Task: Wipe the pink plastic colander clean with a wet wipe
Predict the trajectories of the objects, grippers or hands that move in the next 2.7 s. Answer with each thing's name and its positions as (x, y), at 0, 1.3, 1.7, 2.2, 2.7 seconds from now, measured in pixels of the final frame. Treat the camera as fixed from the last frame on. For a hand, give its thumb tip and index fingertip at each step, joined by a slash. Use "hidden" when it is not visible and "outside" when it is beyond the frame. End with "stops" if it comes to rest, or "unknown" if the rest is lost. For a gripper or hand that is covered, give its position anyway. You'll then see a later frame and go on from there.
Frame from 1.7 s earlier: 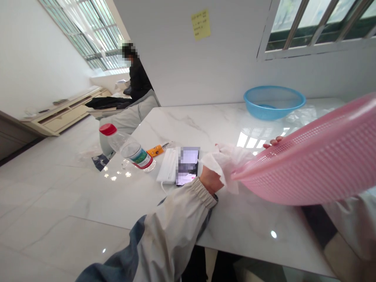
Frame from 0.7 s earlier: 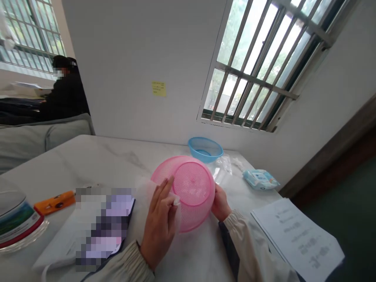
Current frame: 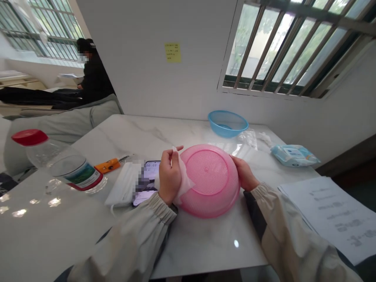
pink plastic colander: (207, 180) (217, 163) (217, 157) (217, 158) (211, 176)
white wet wipe: (184, 177) (197, 156) (210, 169) (200, 159) (183, 162)
left hand: (177, 149)/(180, 154) (193, 166)/(198, 163) (214, 181)/(217, 182) (196, 169)/(201, 168) (182, 159)/(182, 156)
right hand: (227, 154)/(226, 157) (241, 151)/(240, 154) (243, 151)/(242, 153) (241, 151)/(239, 152) (230, 154)/(229, 156)

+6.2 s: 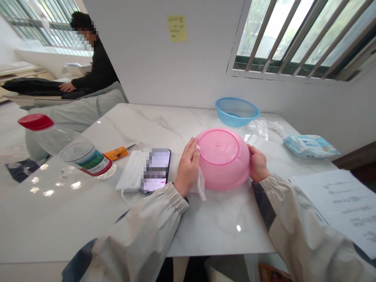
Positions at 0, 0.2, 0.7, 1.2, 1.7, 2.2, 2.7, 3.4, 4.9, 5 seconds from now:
pink plastic colander: (223, 159) (224, 155) (226, 152) (220, 147) (225, 154) (229, 141) (226, 135) (206, 136) (224, 143) (223, 144)
white wet wipe: (200, 182) (204, 181) (206, 181) (199, 176) (193, 186) (201, 180) (213, 182) (219, 176) (258, 142) (258, 141)
left hand: (198, 148)/(199, 138) (201, 150)/(200, 138) (205, 154)/(201, 141) (191, 146)/(188, 137) (186, 143)/(193, 139) (198, 144)/(212, 149) (211, 148)/(229, 161) (222, 159)/(232, 167) (197, 147)/(206, 152) (196, 148)/(205, 152)

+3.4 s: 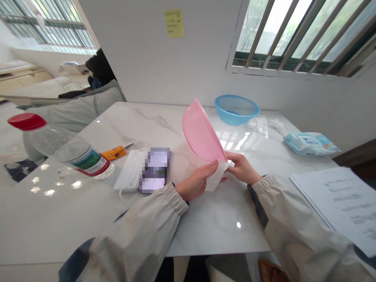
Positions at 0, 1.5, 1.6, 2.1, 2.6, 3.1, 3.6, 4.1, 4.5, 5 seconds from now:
pink plastic colander: (203, 135) (222, 142) (222, 142) (223, 142) (222, 140) (222, 141) (220, 138) (223, 137) (219, 136) (221, 138)
white wet wipe: (216, 175) (257, 140) (257, 139) (260, 139) (258, 143) (257, 147) (255, 148) (256, 151) (249, 149) (252, 149)
left hand: (219, 158)/(230, 166) (194, 146)/(204, 151) (193, 146)/(203, 150) (194, 144)/(202, 151) (192, 145)/(199, 149) (191, 145)/(198, 147) (189, 145)/(195, 146) (203, 149)/(211, 150) (206, 150)/(213, 159) (197, 144)/(203, 159)
right hand: (217, 165)/(214, 165) (253, 137)/(251, 142) (252, 138)/(250, 143) (263, 138)/(257, 141) unknown

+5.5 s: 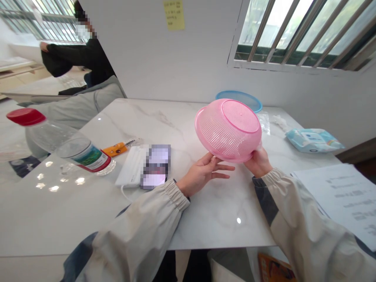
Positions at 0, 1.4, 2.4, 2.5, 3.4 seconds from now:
pink plastic colander: (229, 131) (222, 133) (208, 133) (209, 131) (216, 132)
white wet wipe: (259, 146) (252, 153) (240, 142) (241, 143) (247, 145)
left hand: (220, 156)/(225, 157) (224, 161)/(228, 162) (223, 157)/(227, 155) (224, 158)/(227, 157) (199, 142)/(199, 152)
right hand: (247, 137)/(249, 130) (243, 138)/(244, 133) (239, 141)/(236, 138) (238, 140)/(236, 137) (243, 139)/(241, 130)

